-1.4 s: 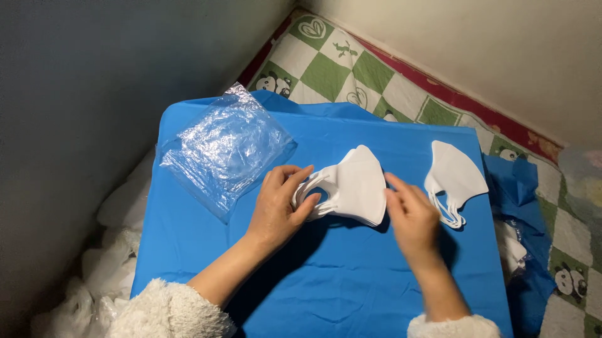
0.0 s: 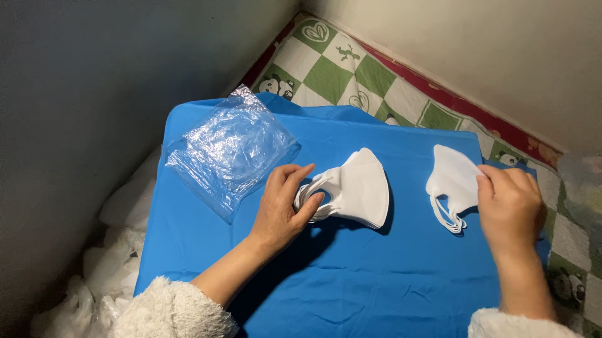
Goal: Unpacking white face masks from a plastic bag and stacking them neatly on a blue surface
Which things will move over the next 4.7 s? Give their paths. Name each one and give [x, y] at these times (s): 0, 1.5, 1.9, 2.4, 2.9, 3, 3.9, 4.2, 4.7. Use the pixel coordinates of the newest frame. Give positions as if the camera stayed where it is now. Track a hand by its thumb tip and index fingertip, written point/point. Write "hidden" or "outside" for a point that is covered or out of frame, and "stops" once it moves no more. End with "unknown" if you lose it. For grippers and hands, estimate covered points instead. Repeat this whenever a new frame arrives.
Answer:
white folded face mask: [455, 178] [361, 188] [359, 188] [362, 188] [362, 188] [362, 188] [362, 188] [362, 188] hidden
white folded face mask: hidden [457, 178] [457, 178] [457, 178] [455, 175] [455, 175] [454, 176] [458, 178] [384, 198]
left hand: [320, 196]/[312, 167] [317, 197]/[323, 176] [311, 194]/[324, 178] [321, 198]/[315, 169] [319, 195]/[313, 169] [319, 196]/[313, 169] [320, 196]/[314, 169] [320, 197]/[315, 168] [335, 223]/[324, 166]
right hand: [484, 178]/[484, 169] [386, 188]/[387, 170] [385, 189]/[377, 173] [463, 186]/[476, 159] [459, 190]/[484, 149] [459, 189]/[484, 149] [461, 184]/[475, 165] [492, 178]/[493, 173] [422, 212]/[419, 200]

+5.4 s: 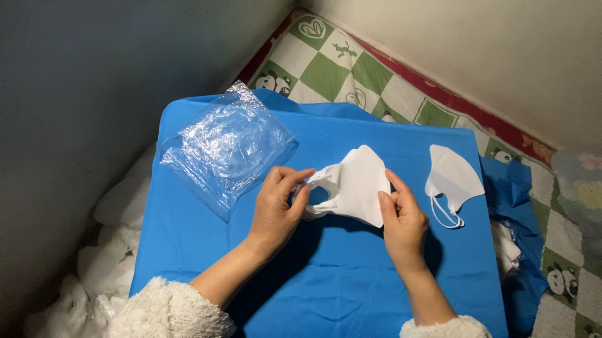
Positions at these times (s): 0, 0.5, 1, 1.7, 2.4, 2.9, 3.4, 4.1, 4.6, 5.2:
stack of white face masks: [355, 190] [355, 190] [355, 190] [355, 190] [355, 190] [355, 190] [355, 190] [369, 201] [385, 243] [346, 234]
white folded face mask: [453, 177] [453, 177] [453, 177] [450, 183] [369, 193] [358, 184] [356, 188] hidden hidden hidden
left hand: [309, 188]/[314, 170] [307, 189]/[316, 175] [313, 192]/[309, 169] [315, 192]/[310, 165] [317, 198]/[317, 167] [313, 187]/[316, 166] [319, 191]/[307, 162] [343, 181]/[331, 174] [342, 213]/[351, 173] [325, 213]/[325, 183]
right hand: [383, 193]/[390, 171] [380, 193]/[374, 176] [455, 186]/[463, 162] [475, 180]/[480, 175] [398, 208]/[402, 185] [383, 192]/[390, 172] [371, 199]/[390, 176] [365, 204]/[388, 177] [356, 229]/[371, 185] [340, 242]/[356, 194]

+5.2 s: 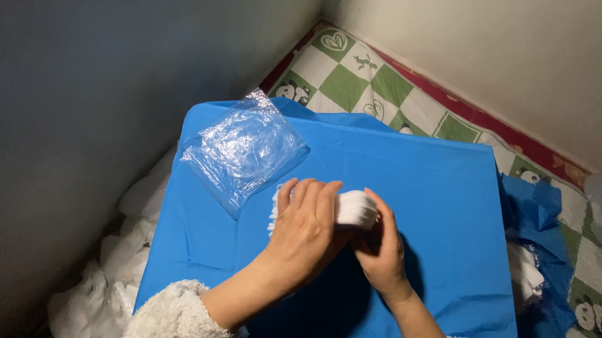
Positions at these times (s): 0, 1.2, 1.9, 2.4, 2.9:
clear plastic bag: [245, 152] [245, 152] [245, 152] [245, 152] [301, 157]
stack of white face masks: [346, 208] [346, 216] [326, 246] [328, 242] [326, 252]
left hand: [336, 211]/[338, 181] [340, 220]/[341, 204] [295, 274]/[289, 232] [205, 152]/[234, 128] [264, 166]/[271, 153]
right hand: [351, 242]/[368, 195] [355, 240]/[361, 209] [359, 249]/[355, 224] [357, 243]/[353, 220] [359, 255]/[351, 227]

